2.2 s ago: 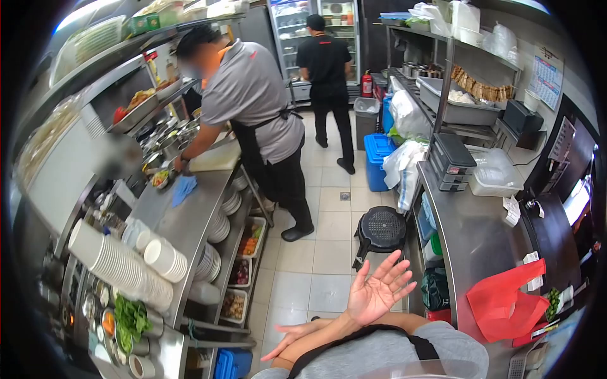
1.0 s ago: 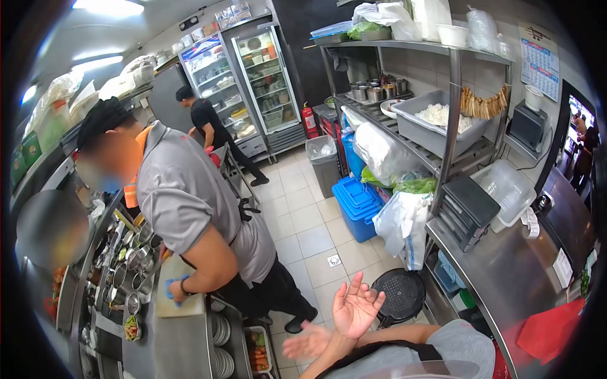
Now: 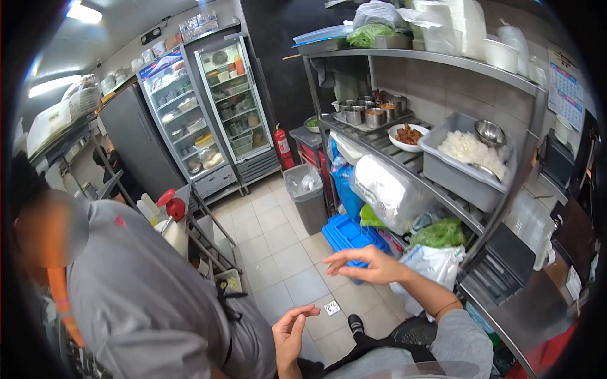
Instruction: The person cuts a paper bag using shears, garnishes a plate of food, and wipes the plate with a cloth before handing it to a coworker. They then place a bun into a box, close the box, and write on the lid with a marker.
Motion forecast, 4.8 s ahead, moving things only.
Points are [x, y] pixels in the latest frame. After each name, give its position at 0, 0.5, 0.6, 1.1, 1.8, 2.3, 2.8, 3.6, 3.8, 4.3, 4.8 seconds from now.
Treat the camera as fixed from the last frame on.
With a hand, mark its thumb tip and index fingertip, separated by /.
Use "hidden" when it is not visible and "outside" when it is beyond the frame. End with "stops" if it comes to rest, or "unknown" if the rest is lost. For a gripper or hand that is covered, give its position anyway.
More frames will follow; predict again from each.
left hand: [302, 314]/[311, 307] [269, 201]/[275, 199] [264, 187]/[269, 186] [235, 148]/[239, 146] [283, 61]/[282, 49] [298, 42]/[297, 35] [306, 57]/[299, 45] [305, 57]/[297, 45] [308, 56]/[301, 46] [310, 53]/[304, 46] [298, 105]/[294, 106]
right hand: [341, 273]/[326, 261] [298, 128]/[291, 120] [284, 118]/[276, 106] [290, 51]/[286, 42] [309, 43]/[305, 32] [349, 28]/[355, 16] [383, 43]/[393, 37] [299, 17]/[299, 7] [302, 25]/[305, 17] [300, 25]/[296, 17] [276, 60]/[275, 54]

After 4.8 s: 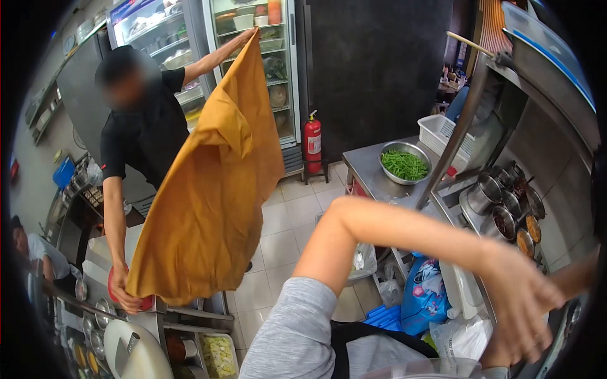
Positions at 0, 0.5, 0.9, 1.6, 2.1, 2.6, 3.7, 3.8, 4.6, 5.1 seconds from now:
left hand: [504, 330]/[501, 363] [339, 323]/[342, 316] [301, 339]/[300, 335] [280, 361]/[282, 355] outside outside unknown

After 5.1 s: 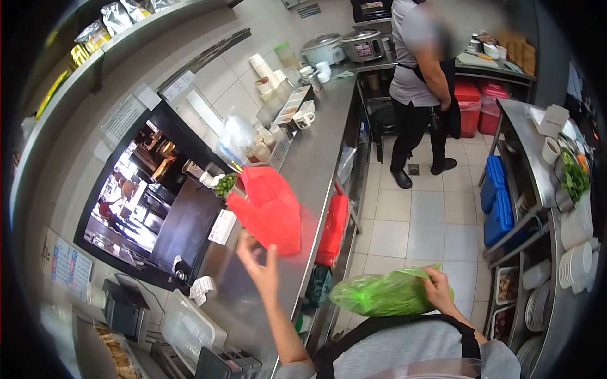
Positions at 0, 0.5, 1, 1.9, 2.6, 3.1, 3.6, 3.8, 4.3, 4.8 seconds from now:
red tote bag: [268, 208] [277, 205] [265, 223] [217, 266] [223, 267] stops
light green plastic bag of greens: [387, 293] [372, 198] [308, 161] [276, 180] [280, 186] stops
dark green printed bag: [318, 284] [318, 284] [318, 284] [318, 284] [318, 284] [318, 284] [318, 284] [318, 284] [308, 283] [304, 289]
left hand: [278, 247]/[250, 237] [259, 186]/[246, 181] [223, 209]/[223, 207] [201, 263]/[190, 275] [409, 244]/[410, 258] [402, 244]/[402, 258] [401, 251]/[396, 261] [401, 252]/[395, 263] [366, 274]/[361, 287] [312, 290]/[312, 299]
right hand: [422, 278]/[419, 277] [394, 179]/[393, 185] [315, 137]/[314, 137] [281, 176]/[270, 165] [385, 233]/[376, 239] [318, 271]/[312, 268] [293, 276]/[285, 275] [291, 279]/[284, 276] [280, 274]/[274, 263] [285, 271]/[289, 271]

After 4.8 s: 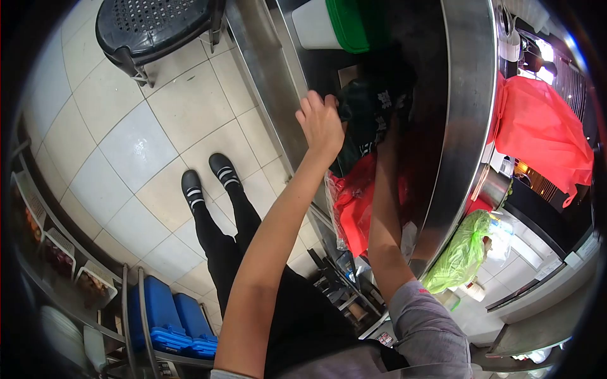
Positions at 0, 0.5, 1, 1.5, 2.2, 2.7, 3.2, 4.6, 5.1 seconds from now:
dark green printed bag: [368, 116] [353, 122] [413, 185] [429, 175] [432, 179] hidden hidden hidden hidden
brown paper bag: hidden hidden [372, 108] [372, 108] [368, 98] [377, 112] [368, 307] hidden hidden
left hand: [345, 120]/[332, 100] [336, 116]/[325, 105] [432, 169]/[426, 137] [378, 171]/[374, 150] [358, 130]/[362, 122] [358, 119]/[365, 106] [307, 239]/[300, 183] unknown
right hand: [399, 115]/[386, 111] [394, 122]/[386, 116] [437, 175]/[430, 165] [429, 190]/[428, 186] [388, 109]/[393, 104] [375, 143]/[374, 135] [386, 291]/[375, 285] unknown

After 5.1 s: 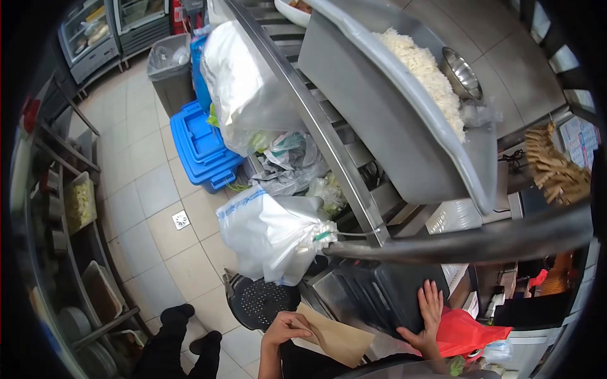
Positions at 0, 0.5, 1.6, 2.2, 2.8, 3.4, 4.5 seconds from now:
brown paper bag: [336, 337] [340, 313] outside outside hidden hidden hidden
left hand: [311, 334]/[309, 330] [323, 318]/[325, 314] outside outside unknown
right hand: [395, 328]/[421, 290] [395, 337]/[420, 297] outside/[433, 365] outside unknown

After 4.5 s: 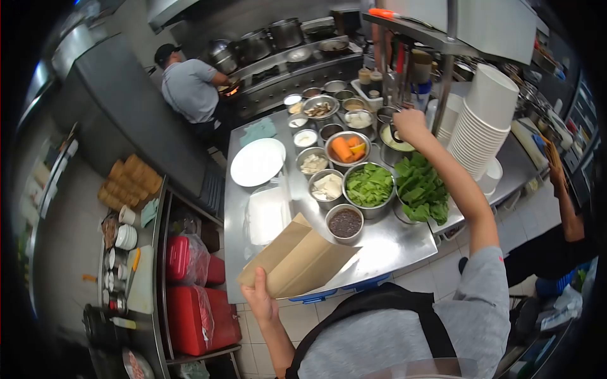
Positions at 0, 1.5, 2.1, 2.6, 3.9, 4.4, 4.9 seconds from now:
brown paper bag: [299, 259] [284, 283] [291, 285] [292, 288] [302, 294] [300, 299] [299, 300]
black-handled shears: [398, 133] [357, 280] [348, 282] [346, 282] [336, 285] [332, 289] [329, 290]
left hand: [258, 269]/[260, 262] [267, 263]/[271, 261] [274, 267]/[279, 264] [275, 263]/[287, 264] [289, 293]/[286, 261] [284, 298]/[282, 266] [285, 298]/[285, 267]
right hand: [402, 128]/[403, 124] [369, 296]/[385, 289] [359, 301]/[380, 288] [354, 301]/[370, 289] [344, 301]/[365, 294] [341, 304]/[361, 298] [338, 306]/[352, 299]

